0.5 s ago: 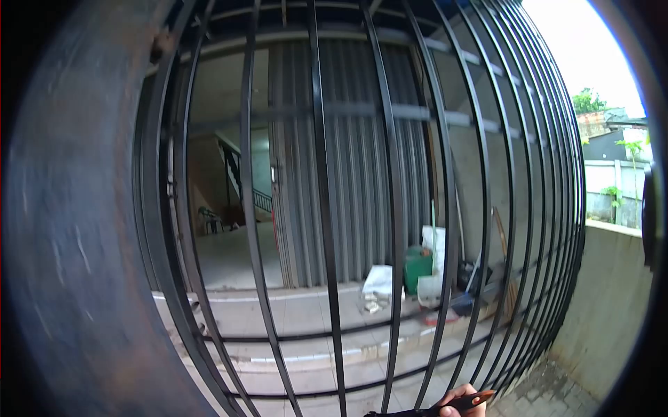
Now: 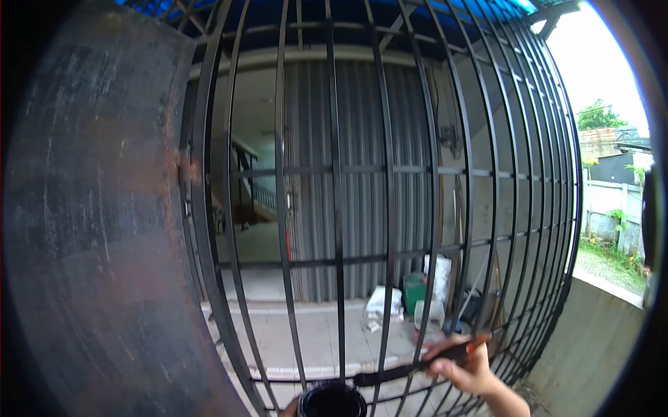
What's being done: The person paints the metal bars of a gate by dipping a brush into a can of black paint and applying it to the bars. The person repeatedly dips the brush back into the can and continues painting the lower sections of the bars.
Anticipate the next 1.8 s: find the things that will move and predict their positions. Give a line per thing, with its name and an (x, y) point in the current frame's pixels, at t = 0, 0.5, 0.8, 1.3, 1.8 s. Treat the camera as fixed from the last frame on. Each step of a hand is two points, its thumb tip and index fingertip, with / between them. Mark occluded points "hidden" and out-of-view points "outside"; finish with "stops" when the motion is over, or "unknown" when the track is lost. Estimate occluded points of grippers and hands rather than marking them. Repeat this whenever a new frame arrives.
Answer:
black paintbrush with orange handle tip: (420, 364) (383, 382) (352, 406) (333, 414) (341, 406)
green can of black paint: (331, 402) (327, 414) (326, 416) outside outside
left hand: outside/(316, 391) outside/(312, 393) outside/(307, 392) stops
right hand: (430, 366)/(429, 358) (376, 395)/(373, 383) outside/(331, 406) outside/(325, 409) (329, 414)/(330, 404)

